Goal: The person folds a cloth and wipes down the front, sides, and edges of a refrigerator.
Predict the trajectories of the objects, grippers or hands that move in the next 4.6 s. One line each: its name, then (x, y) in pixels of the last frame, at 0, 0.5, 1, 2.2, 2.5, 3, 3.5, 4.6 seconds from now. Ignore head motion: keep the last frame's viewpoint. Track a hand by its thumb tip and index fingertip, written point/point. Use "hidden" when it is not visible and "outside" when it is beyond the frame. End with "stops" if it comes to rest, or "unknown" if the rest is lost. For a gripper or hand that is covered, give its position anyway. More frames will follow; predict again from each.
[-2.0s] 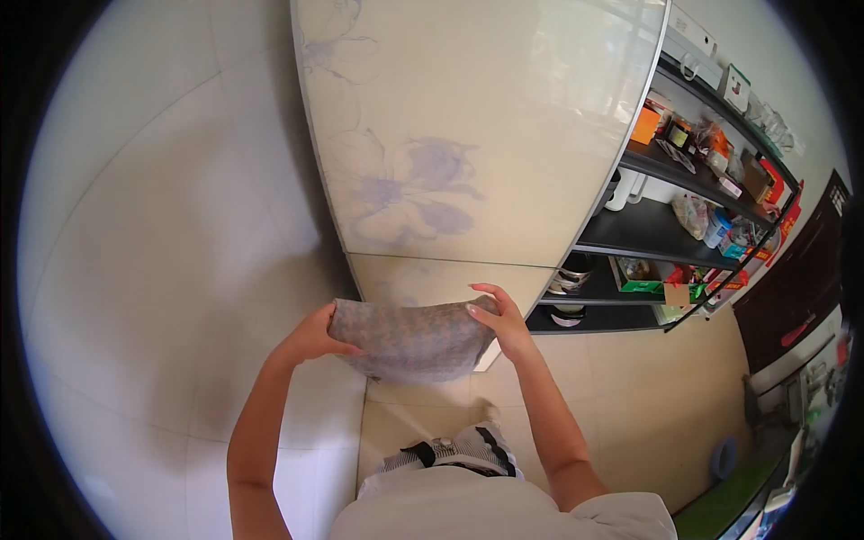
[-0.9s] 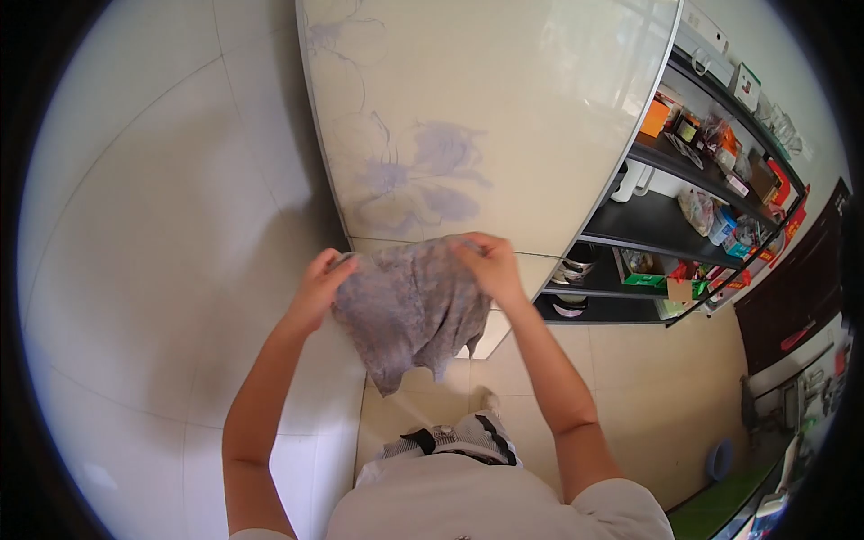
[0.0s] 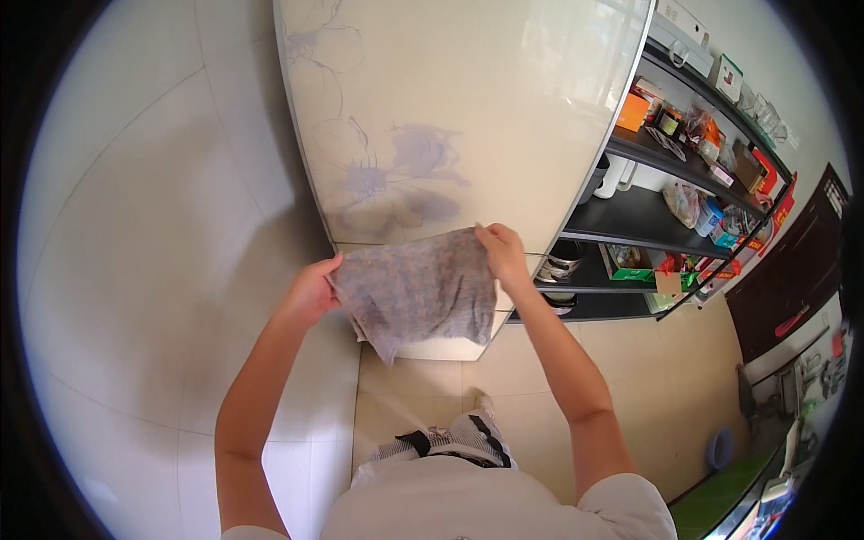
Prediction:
gray patterned cleaning cloth: (416, 290) (379, 292) (383, 338) outside (400, 20) outside outside (347, 210)
left hand: (343, 253)/(357, 263) (372, 268)/(364, 246) (316, 249)/(283, 235) (287, 70)/(277, 66) (296, 79)/(279, 81) (299, 79)/(283, 74) (294, 92)/(288, 77) (326, 209)/(302, 205)
right hand: (479, 229)/(478, 241) (454, 261)/(453, 239) (400, 313)/(390, 318) (520, 2)/outside (391, 54)/(360, 23) outside outside (347, 234)/(332, 215)

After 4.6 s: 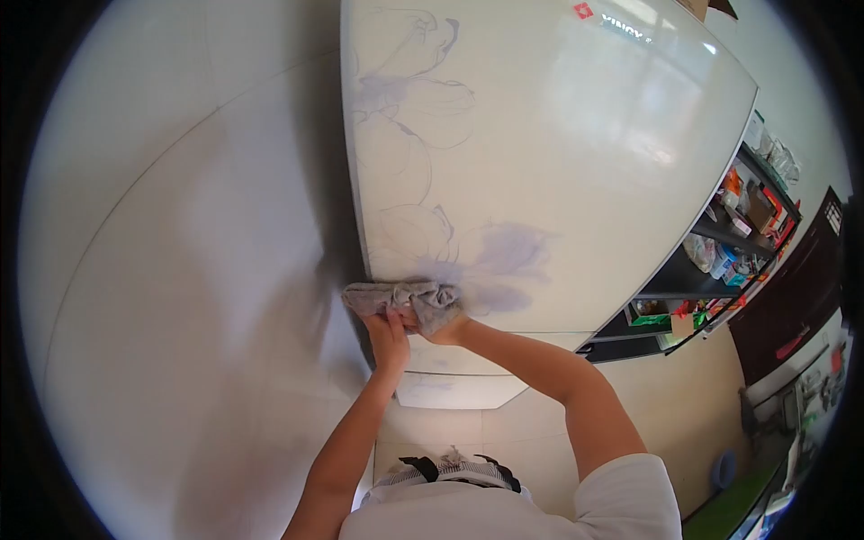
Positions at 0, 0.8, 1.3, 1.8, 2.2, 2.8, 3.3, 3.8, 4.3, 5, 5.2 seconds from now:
gray patterned cleaning cloth: (408, 302) (409, 291) (406, 312) (397, 160) (412, 316) (428, 278) (418, 189) (413, 329) (465, 180) (527, 217) (520, 199)
left hand: (385, 303)/(351, 292) (396, 289)/(351, 281) (400, 309)/(355, 296) (410, 163)/(333, 138) (413, 319)/(369, 309) (437, 289)/(394, 264) (434, 208)/(363, 169) (416, 334)/(375, 316) (474, 201)/(425, 147) (553, 242)/(525, 184) (540, 227)/(511, 168)
right hand: (408, 329)/(389, 307) (405, 316)/(390, 293) (408, 329)/(405, 312) (393, 217)/(370, 180) (414, 335)/(407, 313) (427, 310)/(422, 287) (410, 238)/(388, 205) (414, 344)/(402, 329) (425, 227)/(425, 183) (479, 256)/(489, 215) (476, 244)/(482, 208)

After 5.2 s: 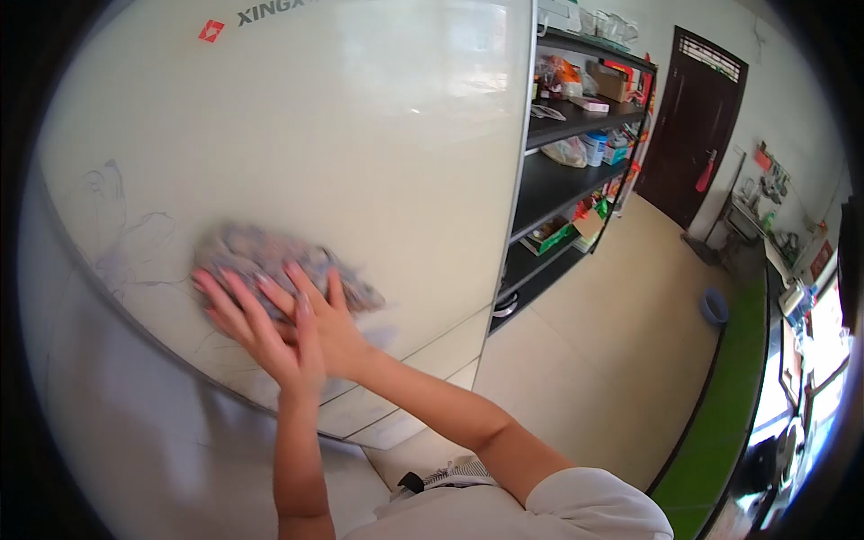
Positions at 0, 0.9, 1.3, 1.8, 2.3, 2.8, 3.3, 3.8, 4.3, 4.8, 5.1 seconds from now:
gray patterned cleaning cloth: (277, 277) (310, 162) (406, 320) (396, 199) (410, 160) (440, 213) outside (498, 216) (535, 69) (503, 188) (509, 141)
left hand: (300, 304)/(227, 269) (347, 202)/(282, 149) (431, 337)/(394, 319) (433, 226)/(387, 181) (459, 187)/(401, 134) (474, 242)/(444, 202) outside (525, 241)/(503, 208) (550, 100)/(538, 43) (532, 202)/(499, 172) (534, 171)/(513, 127)
right hand: (276, 340)/(255, 305) (321, 233)/(301, 193) (407, 347)/(396, 328) (397, 253)/(388, 213) (418, 214)/(407, 168) (434, 249)/(439, 209) outside (493, 255)/(492, 225) (519, 109)/(520, 65) (494, 224)/(486, 196) (505, 179)/(502, 146)

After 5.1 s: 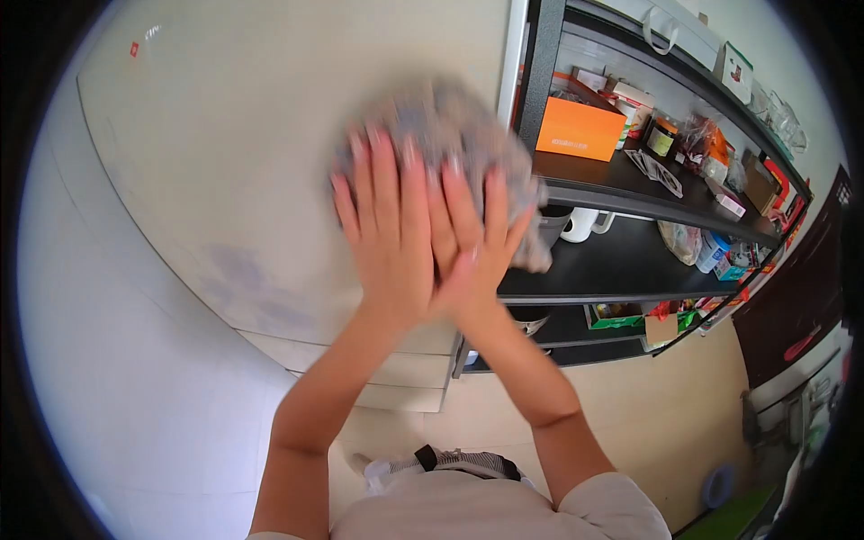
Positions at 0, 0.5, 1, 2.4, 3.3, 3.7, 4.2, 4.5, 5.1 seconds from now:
gray patterned cleaning cloth: (435, 175) (429, 290) (370, 319) (151, 211) (137, 233) (236, 322) (148, 247) (232, 323) (116, 212)
left hand: (468, 240)/(405, 154) (448, 326)/(421, 283) (384, 350)/(369, 321) (156, 240)/(138, 196) (145, 254)/(128, 231) (239, 333)/(214, 318) (158, 261)/(135, 246) (240, 336)/(213, 321) (125, 223)/(105, 204)
right hand: (422, 231)/(425, 179) (414, 320)/(424, 295) (363, 342)/(377, 320) (161, 235)/(157, 199) (138, 256)/(129, 224) (240, 333)/(230, 315) (153, 259)/(142, 237) (233, 337)/(222, 321) (122, 220)/(107, 200)

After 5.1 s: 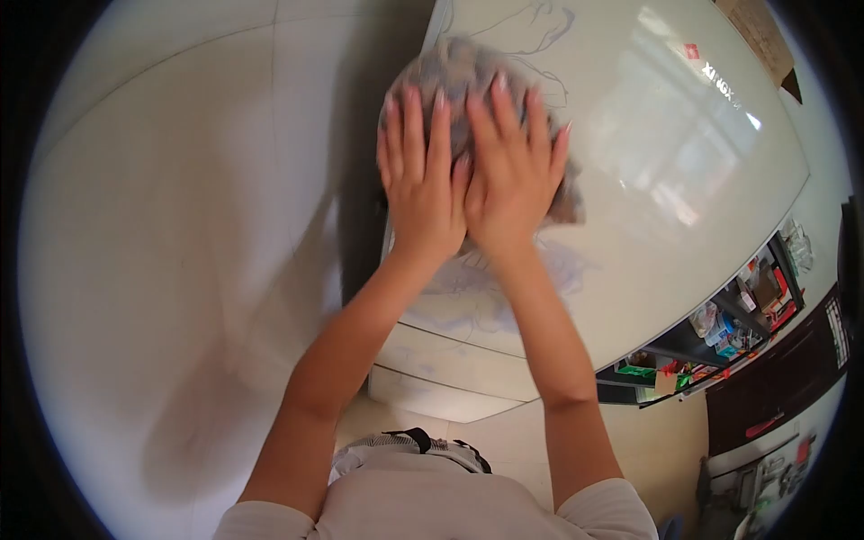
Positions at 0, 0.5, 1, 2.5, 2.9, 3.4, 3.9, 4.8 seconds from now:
gray patterned cleaning cloth: (475, 135) (442, 270) outside (460, 220) (678, 88) (448, 330) (593, 240) (592, 330)
left hand: (466, 159)/(442, 101) (451, 293)/(402, 267) unknown
right hand: (478, 153)/(473, 105) (442, 292)/(427, 269) unknown

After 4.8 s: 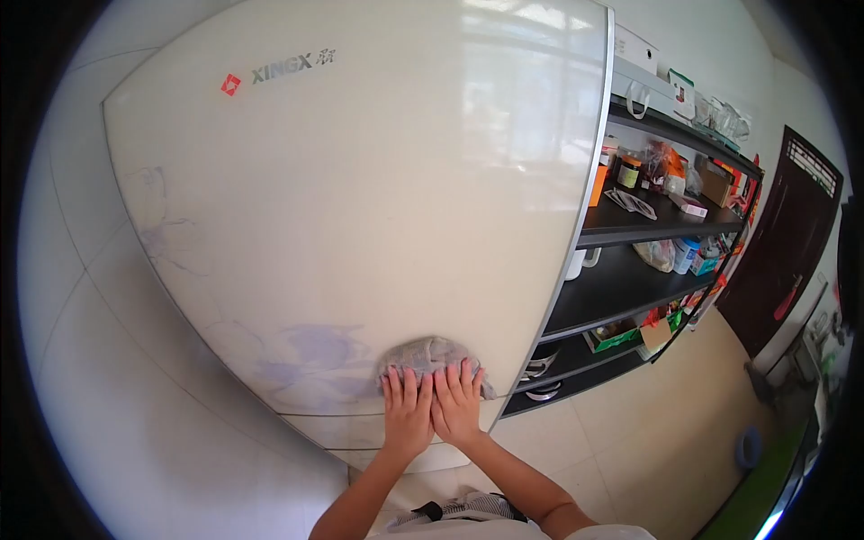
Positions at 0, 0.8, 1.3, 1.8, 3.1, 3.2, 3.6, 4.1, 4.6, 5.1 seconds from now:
gray patterned cleaning cloth: (433, 369) (455, 388) (501, 317) (527, 332) (566, 253) (542, 320) (615, 134) (571, 234) (593, 182) (532, 345)
left hand: (434, 405)/(425, 377) (454, 412)/(446, 395) (500, 353)/(497, 323) (531, 368)/(542, 347) (591, 278)/(564, 256) (560, 335)/(546, 322) (622, 159)/(613, 98) (581, 269)/(569, 236) (600, 217)/(589, 171) (538, 363)/(524, 353)
right hand: (432, 397)/(434, 370) (455, 407)/(451, 393) (512, 345)/(508, 325) (535, 359)/(552, 331) (577, 301)/(566, 241) (551, 354)/(546, 305) (607, 177)/(618, 109) (587, 278)/(577, 216) (601, 230)/(598, 167) (544, 362)/(539, 323)

